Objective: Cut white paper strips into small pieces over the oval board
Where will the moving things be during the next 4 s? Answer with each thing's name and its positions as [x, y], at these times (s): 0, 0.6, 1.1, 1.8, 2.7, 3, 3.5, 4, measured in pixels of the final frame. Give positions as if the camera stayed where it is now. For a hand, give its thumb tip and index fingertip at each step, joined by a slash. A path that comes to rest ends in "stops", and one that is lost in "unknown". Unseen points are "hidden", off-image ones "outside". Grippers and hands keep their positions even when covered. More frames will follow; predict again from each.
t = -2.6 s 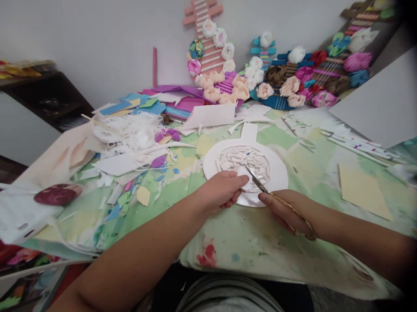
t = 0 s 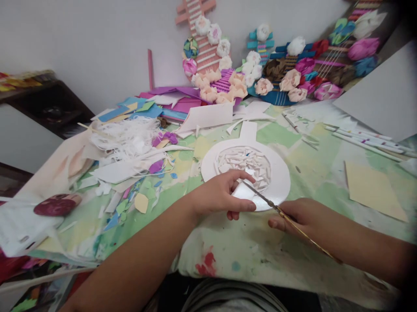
gold-handled scissors: [278, 210] [279, 211] [279, 210] [280, 205] [278, 180] [269, 187] [270, 185] [267, 187]
small white paper piece: [244, 192] [244, 192] [244, 193] [243, 186] [221, 162] [235, 165] [240, 169] [244, 173]
left hand: [256, 209]/[255, 184] [258, 210]/[255, 186] [258, 211]/[255, 187] [255, 201]/[253, 181] [226, 170]/[224, 155] [240, 167]/[238, 168] [245, 171]/[244, 172] [251, 182]/[248, 166]
right hand: [267, 221]/[282, 231] [268, 221]/[287, 234] [269, 221]/[288, 234] [272, 217]/[287, 227] [276, 176]/[281, 201] [255, 196]/[273, 203] [258, 197]/[274, 198] [257, 197]/[276, 204]

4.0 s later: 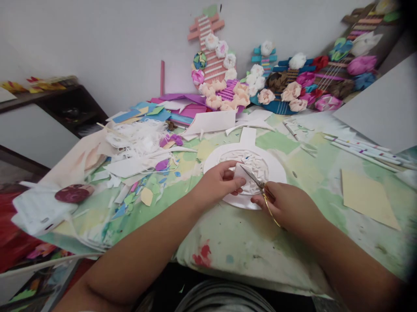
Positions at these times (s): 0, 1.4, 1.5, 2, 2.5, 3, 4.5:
gold-handled scissors: [262, 187] [258, 194] [257, 194] [258, 192] [259, 190] [264, 194] [254, 190]
small white paper piece: [240, 172] [236, 184] [235, 184] [234, 180] stops
left hand: [246, 181]/[245, 167] [241, 196]/[246, 180] [242, 193]/[245, 179] [240, 190]/[236, 164] [241, 183]/[235, 173] [241, 183]/[235, 190] [236, 176]/[227, 183]
right hand: [252, 197]/[270, 204] [254, 203]/[271, 210] [254, 202]/[271, 210] [254, 200]/[271, 209] [253, 198]/[272, 208] [254, 199]/[273, 213] [255, 186]/[271, 216]

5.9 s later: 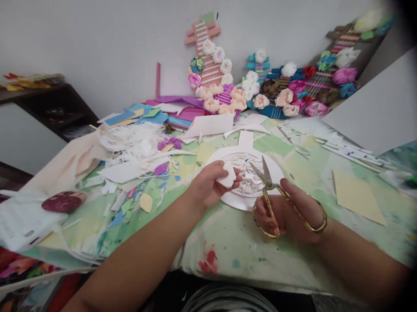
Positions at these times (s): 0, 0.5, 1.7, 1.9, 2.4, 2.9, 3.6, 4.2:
gold-handled scissors: [270, 186] [265, 184] [268, 185] [283, 182] [279, 185] [268, 216] [267, 174] [264, 189]
small white paper piece: [227, 176] [236, 175] [228, 164] [233, 162] [225, 165] [218, 167] [230, 176] [241, 174]
left hand: [230, 175]/[230, 168] [247, 173]/[245, 171] [232, 166]/[236, 161] [237, 167]/[238, 159] [228, 167]/[230, 160] [218, 173]/[211, 148] [235, 170]/[223, 146] [246, 176]/[240, 170]
right hand: [278, 180]/[266, 214] [260, 192]/[274, 194] [266, 193]/[279, 189] [272, 187]/[284, 188] [269, 194]/[280, 202] [273, 221]/[269, 223] [254, 180]/[269, 186] [255, 201]/[272, 205]

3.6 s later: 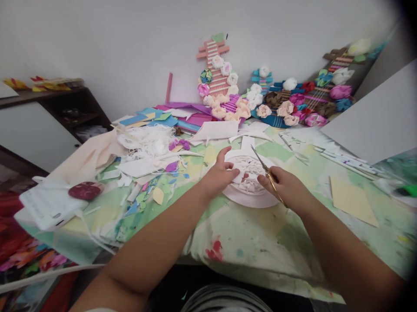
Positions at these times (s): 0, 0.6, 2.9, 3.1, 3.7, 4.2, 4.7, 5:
gold-handled scissors: [268, 174] [266, 188] [344, 164] [315, 169] [267, 191] [266, 193] [322, 175] [282, 188]
small white paper piece: [236, 175] [246, 172] [237, 175] [238, 176] [246, 175] [249, 179] [241, 171] hidden
left hand: [240, 169]/[230, 148] [251, 173]/[245, 169] [241, 173]/[236, 168] [244, 176]/[240, 170] [256, 179]/[253, 174] [260, 183]/[255, 183] [249, 178]/[244, 173] [257, 183]/[259, 174]
right hand: [257, 180]/[270, 186] [258, 198]/[272, 202] [318, 167]/[316, 174] [309, 170]/[315, 183] [258, 197]/[271, 201] [257, 199]/[271, 206] [298, 182]/[308, 196] [280, 196]/[295, 195]

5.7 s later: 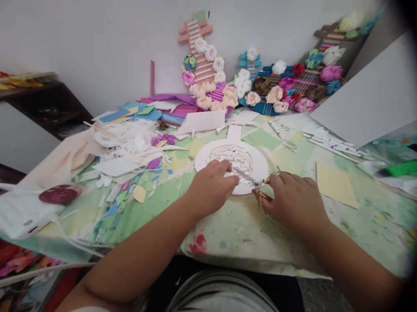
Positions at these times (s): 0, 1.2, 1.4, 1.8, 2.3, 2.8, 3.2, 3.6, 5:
gold-handled scissors: [257, 185] [254, 188] [269, 177] [276, 171] [277, 173] [279, 179] [279, 179] [251, 172] [250, 182]
small white paper piece: hidden hidden hidden hidden hidden hidden [176, 146] [216, 169] [228, 171]
left hand: [232, 184]/[235, 184] [223, 183]/[223, 186] [185, 160]/[180, 162] [187, 159]/[179, 149] [171, 151]/[169, 153] [172, 154]/[173, 152] [184, 157]/[183, 147] [222, 172]/[224, 168] [235, 173]/[234, 178]
right hand: [261, 192]/[272, 189] [257, 194]/[270, 193] [266, 185]/[282, 187] [267, 177]/[280, 187] [266, 179]/[281, 188] [269, 184]/[287, 194] [269, 186]/[286, 195] [245, 187]/[255, 179] [244, 186]/[261, 197]

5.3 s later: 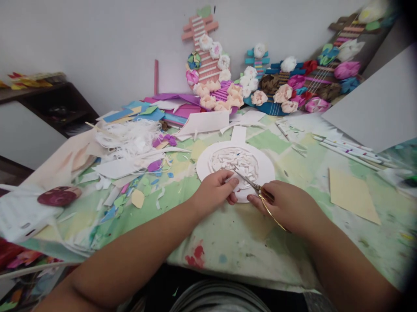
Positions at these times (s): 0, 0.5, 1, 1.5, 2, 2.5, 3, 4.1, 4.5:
gold-handled scissors: [258, 189] [261, 191] [261, 191] [256, 186] [259, 181] [253, 178] [249, 181] [252, 193] [253, 192]
small white paper piece: [233, 178] [234, 178] [233, 176] [226, 173] [226, 165] [222, 160] [229, 168] [228, 177] [226, 177]
left hand: [240, 178]/[240, 184] [240, 180]/[241, 186] [240, 176]/[239, 181] [229, 173]/[227, 177] [226, 167]/[229, 165] [224, 164]/[226, 164] [231, 171]/[234, 172] [231, 179]/[230, 179] [229, 180]/[228, 180]
right hand: [251, 197]/[270, 207] [252, 199]/[274, 211] [251, 192]/[269, 209] [249, 188]/[270, 203] [250, 190]/[267, 197] [243, 186]/[261, 194] [241, 187]/[257, 198] [240, 196]/[260, 211] [243, 195]/[264, 209]

